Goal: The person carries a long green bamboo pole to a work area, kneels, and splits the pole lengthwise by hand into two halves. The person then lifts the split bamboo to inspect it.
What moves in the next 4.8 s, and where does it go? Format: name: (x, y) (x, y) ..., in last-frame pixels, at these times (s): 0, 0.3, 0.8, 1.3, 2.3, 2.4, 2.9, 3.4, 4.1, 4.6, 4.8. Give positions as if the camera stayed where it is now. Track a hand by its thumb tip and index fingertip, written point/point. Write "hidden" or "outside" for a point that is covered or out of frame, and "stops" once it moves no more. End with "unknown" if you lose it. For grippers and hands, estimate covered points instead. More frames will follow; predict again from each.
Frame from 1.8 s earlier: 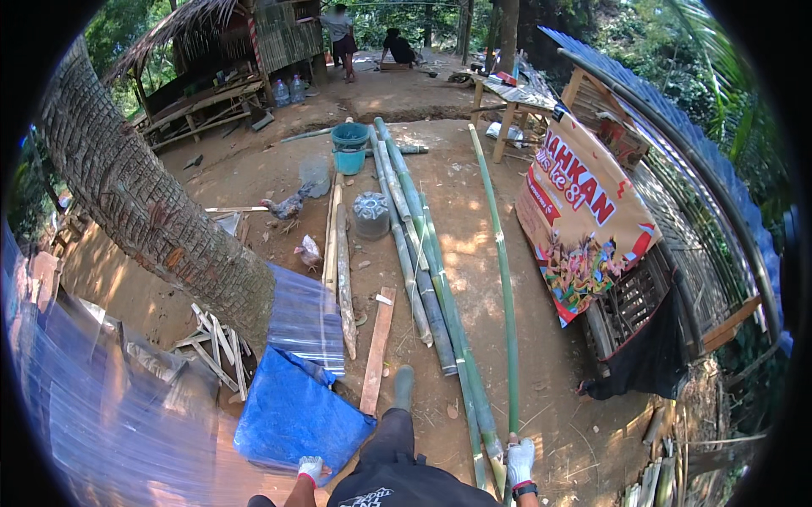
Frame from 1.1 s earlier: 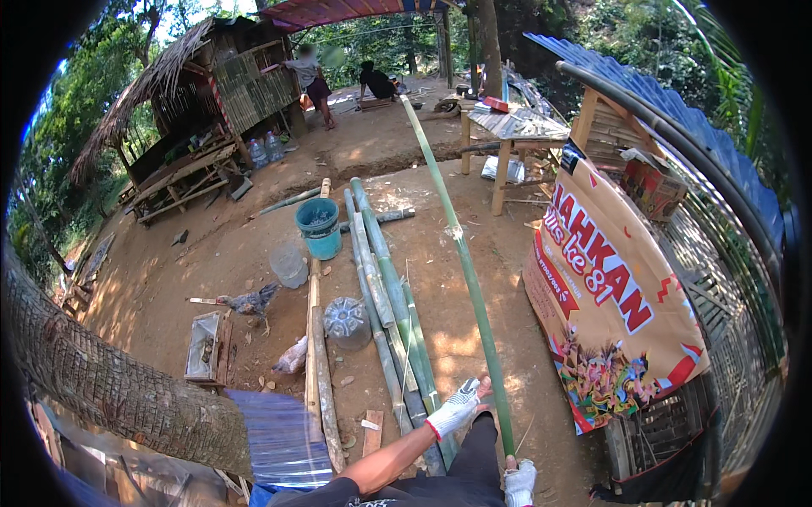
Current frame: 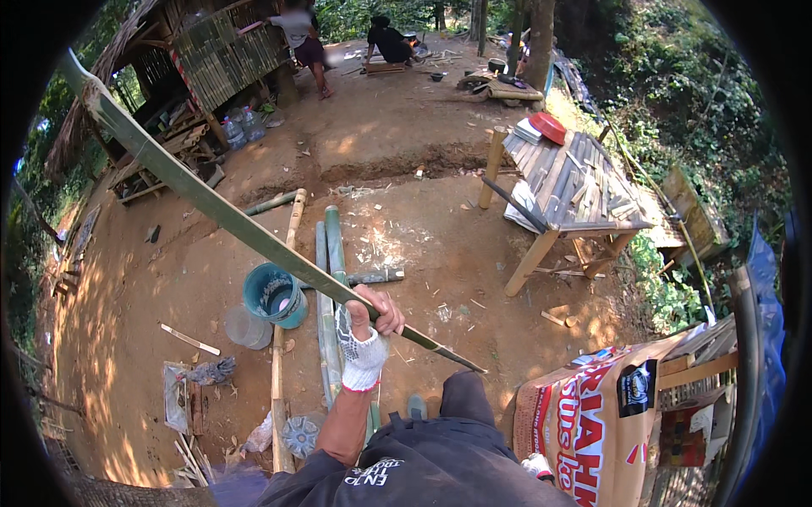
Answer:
long green split bamboo pole: (273, 247) (316, 144) (366, 76) (375, 37) (459, 39) (461, 41) (460, 29) (449, 22) (462, 15) (467, 13) (468, 12)
left hand: (346, 305)/(381, 309) (337, 155)/(367, 167) (364, 73)/(374, 82) (402, 40)/(407, 46) (452, 43)/(452, 47) (444, 49)/(442, 52) (396, 73)/(397, 76) (413, 51)/(412, 52) (429, 53)/(428, 54) (447, 31)/(447, 33) (457, 22)/(457, 23)
right hand: (520, 466)/(525, 466) (502, 372)/(506, 375) (486, 173)/(485, 175) (479, 144)/(479, 147) (463, 55)/(468, 58) (462, 54)/(465, 57) (461, 37)/(462, 40) (452, 29)/(452, 30) (465, 21)/(465, 22) (469, 17)/(468, 18) (470, 14)/(470, 16)

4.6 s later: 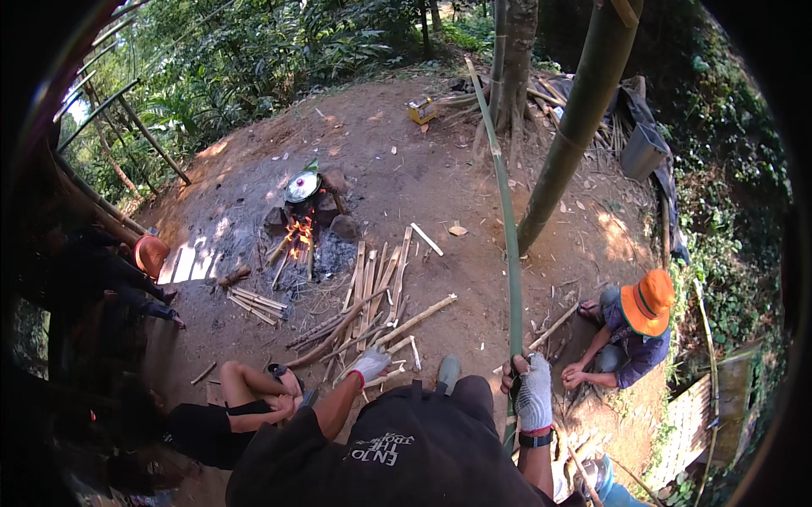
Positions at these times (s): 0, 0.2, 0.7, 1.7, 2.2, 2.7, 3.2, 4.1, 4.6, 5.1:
long green split bamboo pole: (513, 260) (522, 202) (502, 97) (377, 40) (321, 50) (290, 69) (266, 65) (266, 85) (267, 106) (251, 141)
left hand: (391, 361)/(391, 367) (446, 276)/(446, 284) (507, 157)/(507, 167) (409, 53)/(410, 62) (359, 42)/(364, 47) (320, 54)/(324, 57) (285, 90)/(286, 90) (317, 80)/(325, 86) (325, 71)/(325, 75) (297, 109)/(298, 112)
right hand: (512, 353)/(507, 352) (530, 260)/(527, 263) (516, 122)/(518, 127) (391, 48)/(391, 50) (337, 49)/(336, 52) (301, 66)/(300, 67) (269, 65)/(268, 65) (255, 84)/(256, 84) (258, 116)/(259, 116) (242, 150)/(244, 149)

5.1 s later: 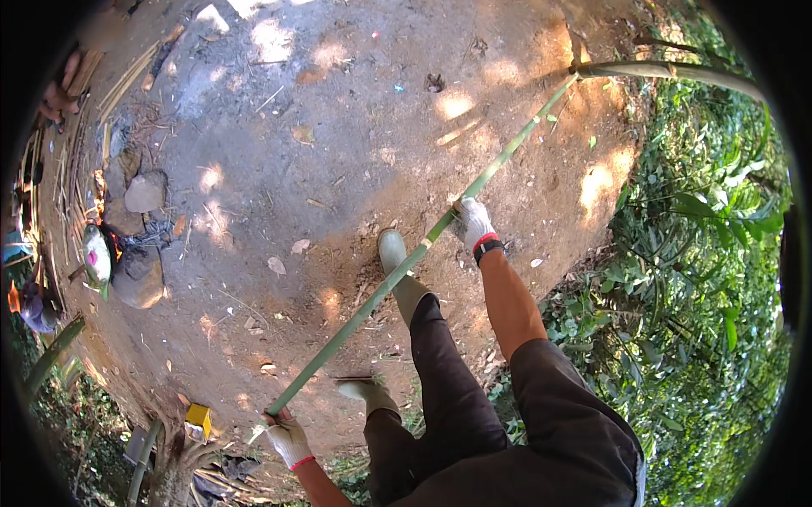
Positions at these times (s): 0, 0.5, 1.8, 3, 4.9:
long green split bamboo pole: (422, 247) (407, 231) (358, 245) (356, 239) (358, 238)
left hand: (260, 416)/(267, 406) (244, 402)/(250, 395) (293, 299)/(297, 298) (289, 300)/(288, 298) (281, 299)/(287, 299)
right hand: (462, 199)/(457, 204) (437, 192)/(435, 194) (383, 287)/(371, 279) (392, 336)/(376, 323) (408, 347)/(391, 341)

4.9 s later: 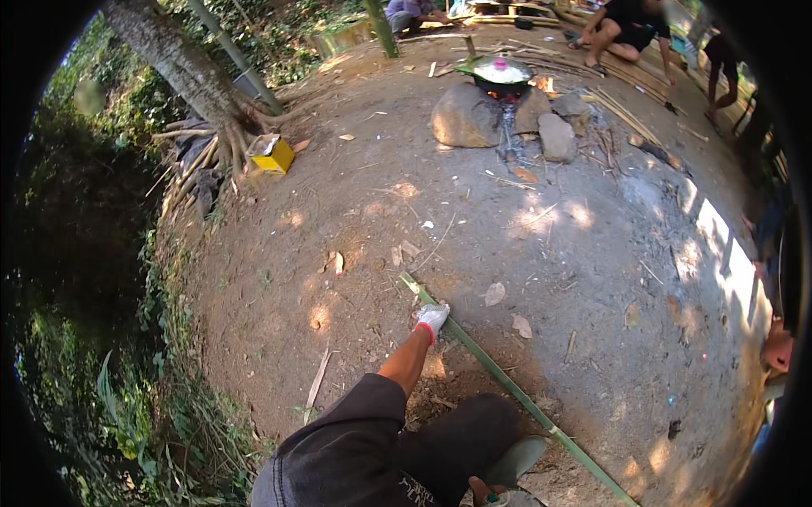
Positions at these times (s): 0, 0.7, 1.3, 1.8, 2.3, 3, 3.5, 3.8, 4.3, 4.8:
long green split bamboo pole: (523, 399) (536, 397) (533, 402) (569, 412) (575, 427) (568, 400) (559, 389) (560, 395) (552, 397) (550, 397)
left hand: (445, 301)/(438, 309) (458, 309)/(450, 314) (450, 311)/(443, 317) (477, 285)/(475, 292) (450, 273)/(452, 277) (483, 290)/(483, 296) (476, 293)/(474, 297) (472, 294)/(470, 297) (468, 302)/(466, 308) (470, 304)/(466, 312)
right hand: outside/(481, 486) outside/(500, 485) outside/(491, 489) outside/(504, 491) (480, 481)/(488, 452) outside/(499, 477) outside/(521, 477) outside/(520, 479) stops

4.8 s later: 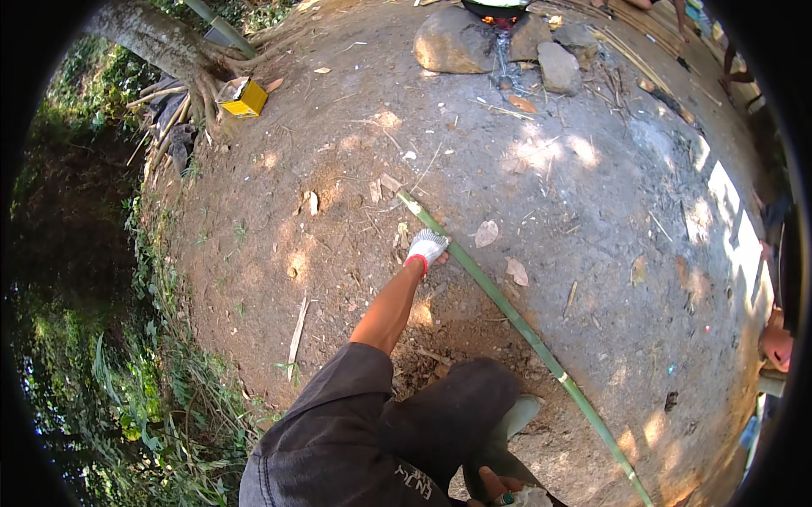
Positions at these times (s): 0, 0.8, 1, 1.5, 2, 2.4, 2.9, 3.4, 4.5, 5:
long green split bamboo pole: (539, 349) (540, 348) (541, 349) (544, 353) (548, 355) (567, 355) (517, 353) (473, 189) (346, 130) (366, 158)
left hand: (451, 238)/(446, 246) (448, 238)/(445, 246) (448, 238)/(445, 246) (463, 267)/(466, 249) (470, 271)/(471, 253) (461, 269)/(464, 248) (419, 245)/(404, 220) (490, 216)/(519, 225) (356, 142)/(365, 145) (403, 197)/(406, 199)
right hand: (482, 506)/(492, 464) (487, 503)/(494, 478) (500, 501)/(505, 481) (605, 455)/(618, 433) (611, 444)/(615, 437) (667, 493)/(676, 479) outside (595, 419)/(621, 376) (428, 198)/(449, 206) (451, 263)/(461, 259)

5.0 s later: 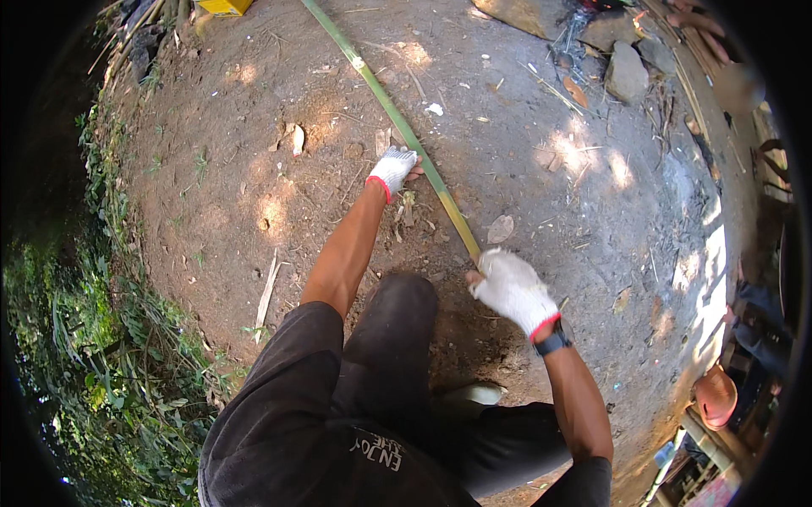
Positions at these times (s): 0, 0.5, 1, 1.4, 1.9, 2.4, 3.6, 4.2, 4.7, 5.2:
long green split bamboo pole: (381, 95) (369, 80) stops
left hand: (416, 154)/(418, 156) (365, 238)/(349, 216) (358, 255)/(340, 231) (358, 257)/(340, 232) unknown
right hand: (474, 279)/(482, 272) (423, 401)/(436, 385) (418, 414)/(427, 399) (440, 407)/(451, 398) (427, 409)/(435, 389) (424, 409)/(432, 388) stops

